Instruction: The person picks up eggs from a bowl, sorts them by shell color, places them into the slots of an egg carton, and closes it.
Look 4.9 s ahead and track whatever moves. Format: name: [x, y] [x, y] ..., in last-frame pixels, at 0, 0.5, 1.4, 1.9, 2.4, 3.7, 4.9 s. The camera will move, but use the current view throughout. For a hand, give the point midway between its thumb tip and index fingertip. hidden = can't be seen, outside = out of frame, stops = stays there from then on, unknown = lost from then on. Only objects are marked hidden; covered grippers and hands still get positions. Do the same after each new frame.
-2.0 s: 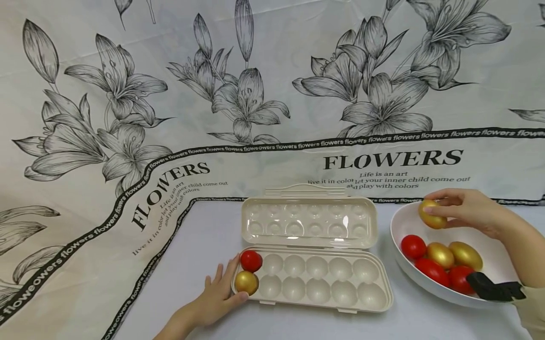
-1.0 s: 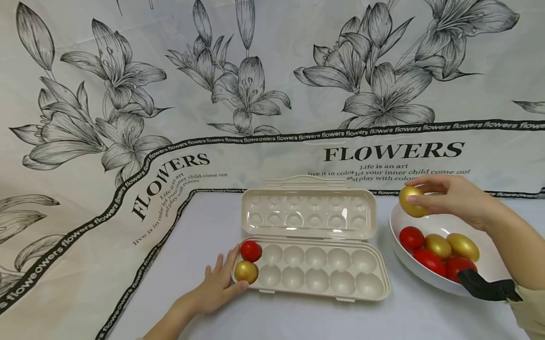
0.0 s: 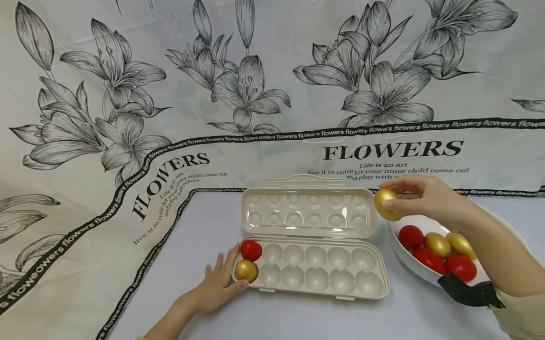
gold egg: [389, 204] [371, 214] [319, 247] [291, 257] [274, 266] [264, 267] [267, 270]
right hand: [390, 195] [370, 206] [320, 240] [292, 255] [275, 262] [265, 264] [277, 252]

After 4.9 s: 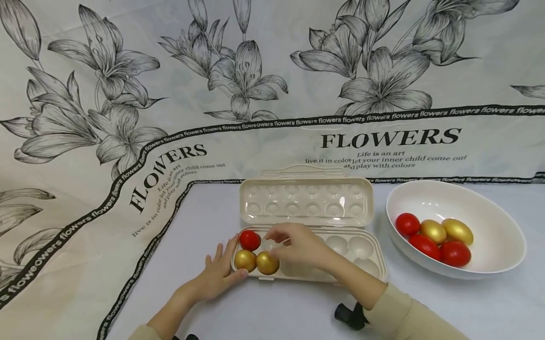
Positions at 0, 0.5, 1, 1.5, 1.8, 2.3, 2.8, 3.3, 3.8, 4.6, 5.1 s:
right hand: [277, 246] [297, 227] [320, 205] [344, 192] [358, 190] [388, 182] [417, 173] [426, 169] [421, 174] [410, 195] [407, 215]

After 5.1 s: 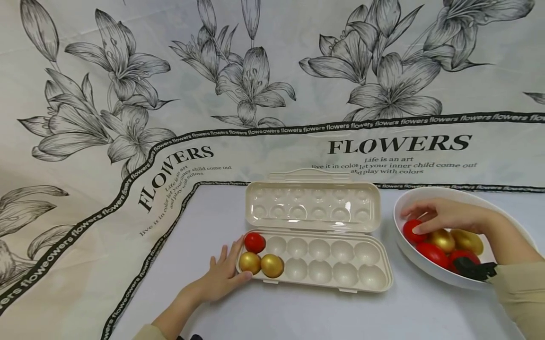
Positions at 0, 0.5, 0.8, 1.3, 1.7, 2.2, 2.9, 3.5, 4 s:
red egg: [415, 231] [415, 232] [414, 232] [411, 229] [409, 222] [414, 214] [420, 207] [416, 205] [404, 211]
right hand: [415, 222] [416, 230] [415, 230] [413, 226] [411, 220] [416, 211] [423, 204] [422, 201] [409, 208]

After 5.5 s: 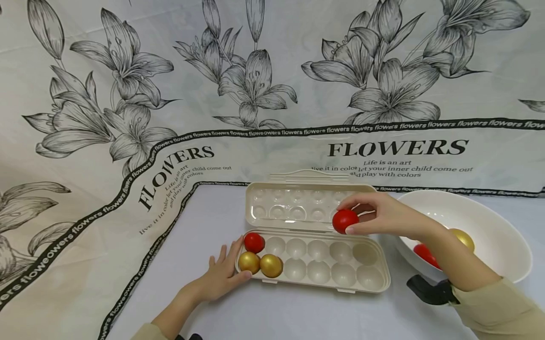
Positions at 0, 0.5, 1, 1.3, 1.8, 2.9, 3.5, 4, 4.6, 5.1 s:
red egg: [346, 222] [326, 221] [308, 228] [298, 230] [285, 238] [275, 244] stops
right hand: [350, 220] [330, 220] [311, 228] [301, 230] [288, 237] [278, 244] [280, 241] [289, 233] [307, 211] [336, 198]

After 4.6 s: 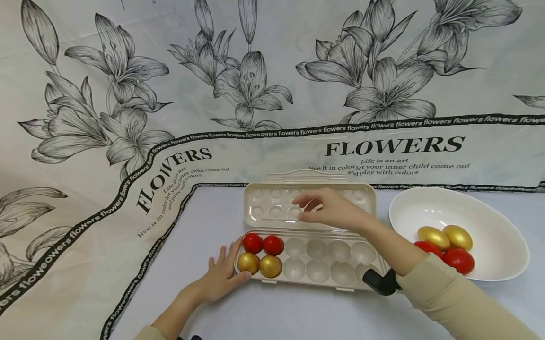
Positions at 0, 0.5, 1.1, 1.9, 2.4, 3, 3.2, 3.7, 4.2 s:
right hand: [304, 210] [332, 197] [365, 200] [412, 192] [421, 191] [426, 196] [428, 199] [429, 221] [429, 235]

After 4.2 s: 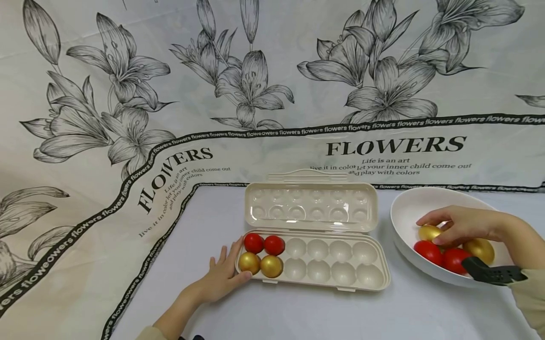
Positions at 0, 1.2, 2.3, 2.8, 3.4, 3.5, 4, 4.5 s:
gold egg: [433, 235] [424, 220] [422, 200] [415, 202] [394, 213] [387, 217] [352, 249] [318, 260]
right hand: [431, 235] [422, 217] [422, 197] [417, 199] [396, 212] [390, 217] [354, 247] [321, 259]

